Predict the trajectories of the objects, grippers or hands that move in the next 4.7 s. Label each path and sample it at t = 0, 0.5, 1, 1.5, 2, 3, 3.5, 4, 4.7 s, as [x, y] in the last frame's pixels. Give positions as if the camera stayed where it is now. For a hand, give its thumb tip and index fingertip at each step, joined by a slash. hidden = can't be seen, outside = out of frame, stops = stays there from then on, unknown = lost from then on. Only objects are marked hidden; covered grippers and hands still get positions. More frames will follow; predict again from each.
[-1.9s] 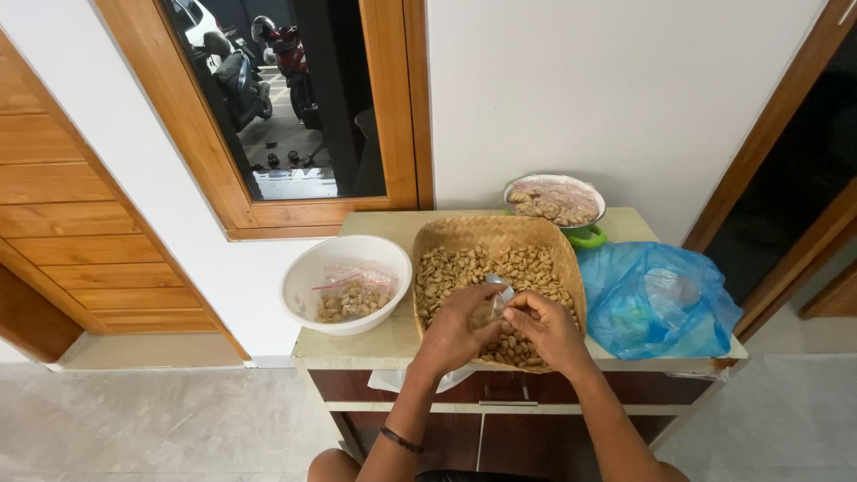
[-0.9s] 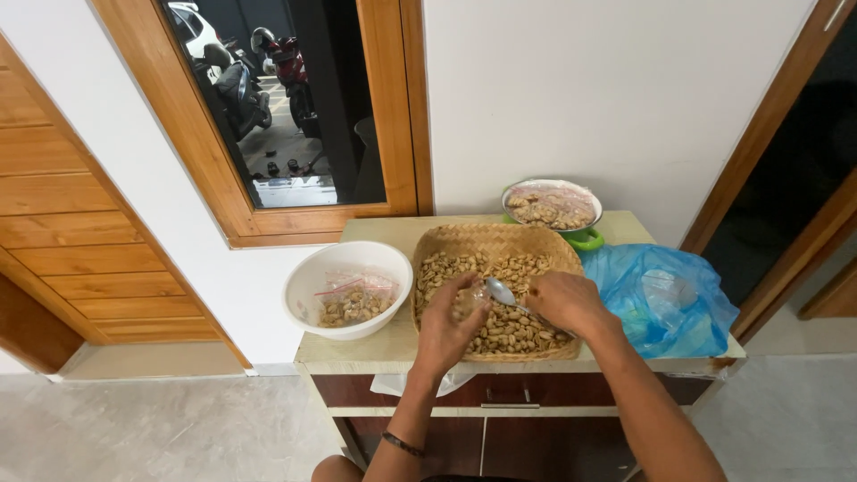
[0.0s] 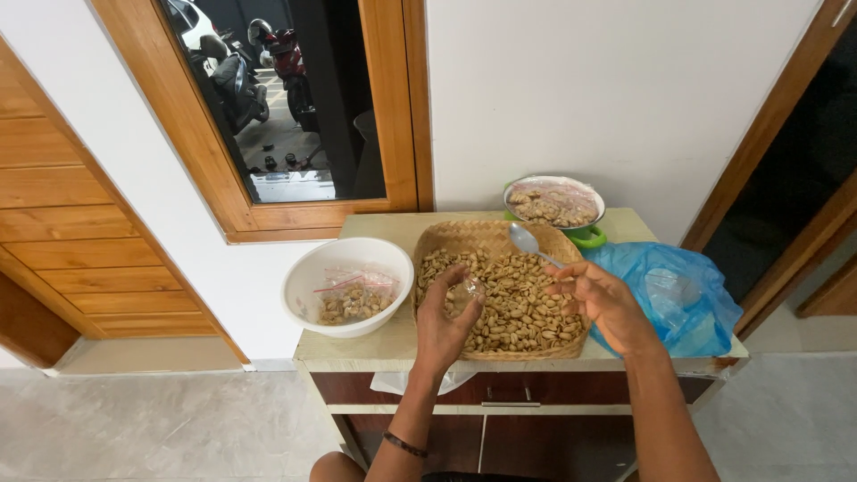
metal spoon: [546, 257] [551, 322] [570, 291] [544, 287] [531, 324] [531, 300] [533, 331] stops
small clear zip bag: [463, 295] [467, 297] [472, 300] [475, 299] [471, 299] [475, 297] [478, 299] [485, 317] [495, 319]
left hand: [484, 298]/[462, 266] [488, 299]/[468, 266] [497, 307]/[478, 269] [495, 309]/[477, 269] [485, 299]/[466, 263] [492, 304]/[479, 265] [495, 305]/[477, 265] [490, 305]/[483, 266] [494, 307]/[496, 308]
right hand: [573, 276]/[554, 272] [563, 305]/[551, 322] [602, 277]/[584, 291] [572, 288]/[555, 299] [538, 306]/[530, 325] [557, 318]/[541, 315] [595, 300]/[607, 283] [506, 296]/[487, 289] [504, 303]/[501, 302]

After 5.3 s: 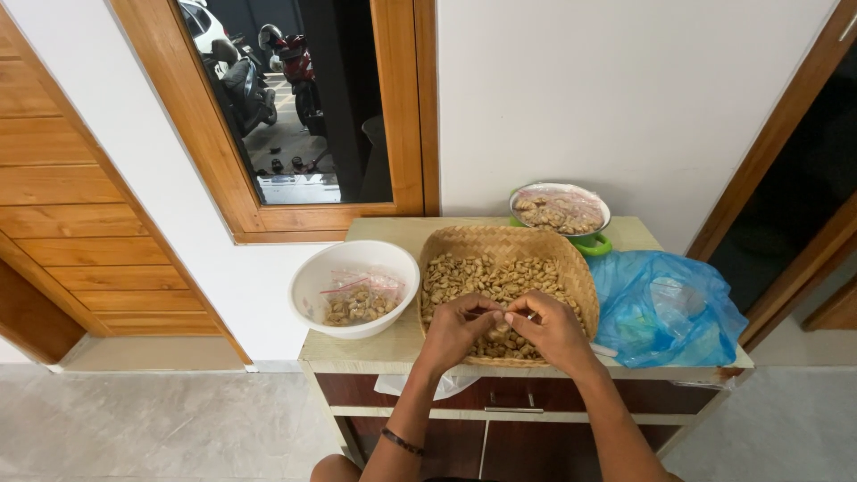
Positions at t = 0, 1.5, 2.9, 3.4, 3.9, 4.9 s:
small clear zip bag: [499, 325] [380, 266] [377, 292] [382, 296] [390, 297] hidden
left hand: [499, 311]/[503, 308] [374, 249]/[376, 250] [375, 309]/[365, 301] [366, 308]/[378, 305] [386, 291]/[383, 285] [421, 277]/[421, 271]
right hand: [511, 312]/[507, 311] [521, 310]/[517, 299] [520, 309]/[515, 299] [520, 307]/[516, 300] [653, 323]/[659, 309] [659, 296]/[666, 301]

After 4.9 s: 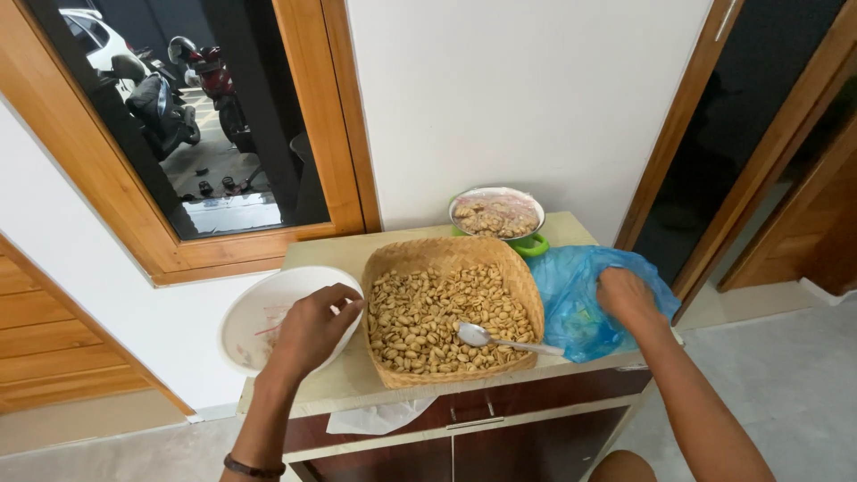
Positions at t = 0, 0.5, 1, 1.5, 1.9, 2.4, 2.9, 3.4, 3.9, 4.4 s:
small clear zip bag: hidden hidden hidden [596, 284] [461, 305] [446, 304] [447, 296] [440, 323] [443, 326] [431, 326]
left hand: [361, 305]/[361, 297] [443, 311]/[444, 304] [440, 321]/[439, 315] [441, 324]/[438, 317] [441, 319]/[430, 288] [431, 315]/[435, 301] [413, 305]/[418, 318] [442, 311]/[436, 326] [435, 319]/[436, 330] [435, 325]/[437, 314]
right hand: [597, 287]/[604, 291] [605, 292]/[611, 300] [606, 286]/[609, 304] [616, 285]/[617, 282] [477, 299]/[476, 296] [460, 298]/[457, 305] [471, 291]/[467, 297] [442, 317]/[437, 316] [450, 317]/[450, 317] [458, 316]/[445, 315]

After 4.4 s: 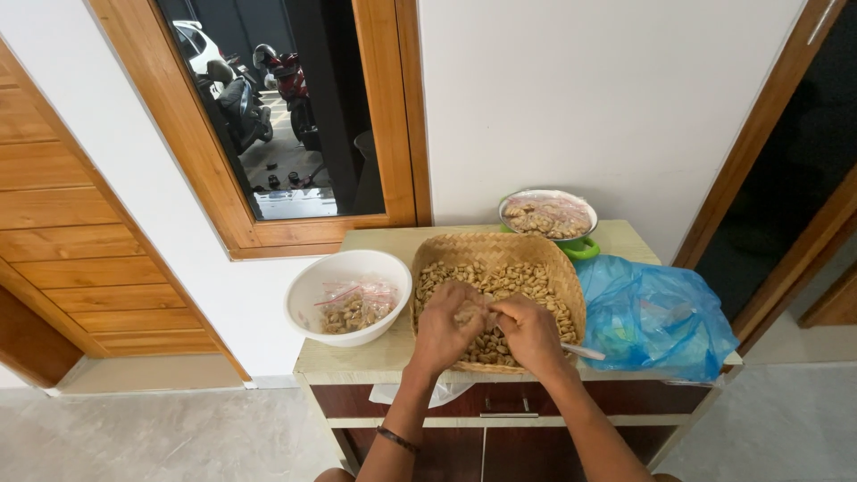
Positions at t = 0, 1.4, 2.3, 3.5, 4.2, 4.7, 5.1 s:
metal spoon: [569, 348] [569, 348] [546, 338] [557, 335] [573, 306] [541, 283] [538, 272]
small clear zip bag: [475, 313] [486, 311] [446, 288] [454, 291] [477, 309] stops
left hand: [479, 311]/[482, 301] [500, 322]/[495, 281] [467, 291]/[437, 263] [472, 297]/[449, 266] [495, 320]/[481, 276] [494, 330]/[484, 280] [490, 328]/[482, 279]
right hand: [502, 308]/[490, 306] [512, 311]/[501, 316] [580, 340]/[583, 329] [588, 323]/[574, 330] [618, 298]/[605, 302] [567, 247]/[553, 260] [562, 225]/[550, 245]

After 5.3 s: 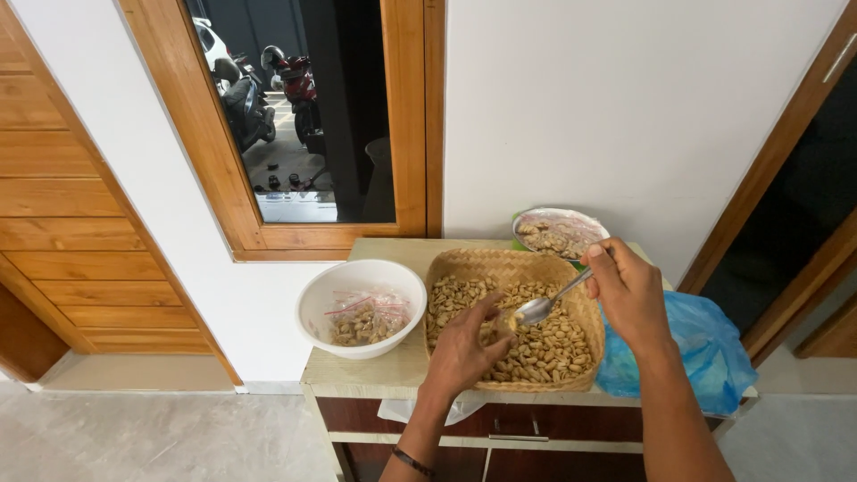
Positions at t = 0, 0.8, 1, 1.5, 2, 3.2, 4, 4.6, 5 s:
metal spoon: [560, 295] [571, 347] [572, 346] [587, 346] stops
small clear zip bag: [495, 328] [493, 321] [493, 322] [489, 327] [499, 338] [502, 342] [503, 342] [503, 341] [479, 312]
left hand: [510, 344]/[502, 294] [510, 332]/[491, 286] [510, 332]/[492, 287] [506, 332]/[494, 290] [500, 333]/[498, 305] [503, 328]/[499, 324] [493, 322]/[493, 321] [489, 322]/[492, 324] [464, 296]/[469, 303]
right hand: [595, 250]/[580, 267] [616, 331]/[615, 334] [614, 332]/[610, 322] [490, 322]/[494, 314] [515, 320]/[509, 321] [508, 327]/[504, 330] [513, 327]/[508, 328] [516, 326]/[511, 328] [527, 327]/[528, 312]

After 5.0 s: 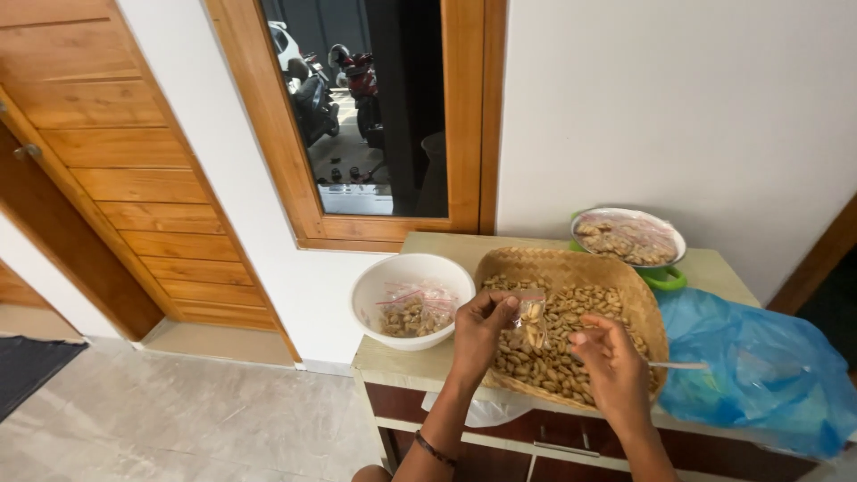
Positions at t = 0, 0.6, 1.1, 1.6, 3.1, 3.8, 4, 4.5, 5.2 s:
small clear zip bag: [528, 316] [404, 307] [409, 313] [418, 314] hidden hidden hidden hidden hidden
small clear zip bag: hidden hidden hidden hidden hidden hidden hidden [754, 355] [780, 350]
left hand: [512, 299]/[517, 306] [395, 297]/[396, 298] [410, 303]/[403, 299] [403, 308]/[408, 310] [489, 306]/[484, 252] [594, 340]/[578, 299] [590, 341]/[573, 301] [585, 344]/[576, 309] [583, 341]/[573, 309]
right hand: [579, 336]/[582, 320] [583, 342]/[584, 329] [593, 370]/[591, 351] [592, 373]/[590, 353] [769, 368]/[748, 354] [747, 345]/[745, 347] [754, 344]/[744, 348] [764, 361]/[748, 371] [819, 348]/[808, 354]

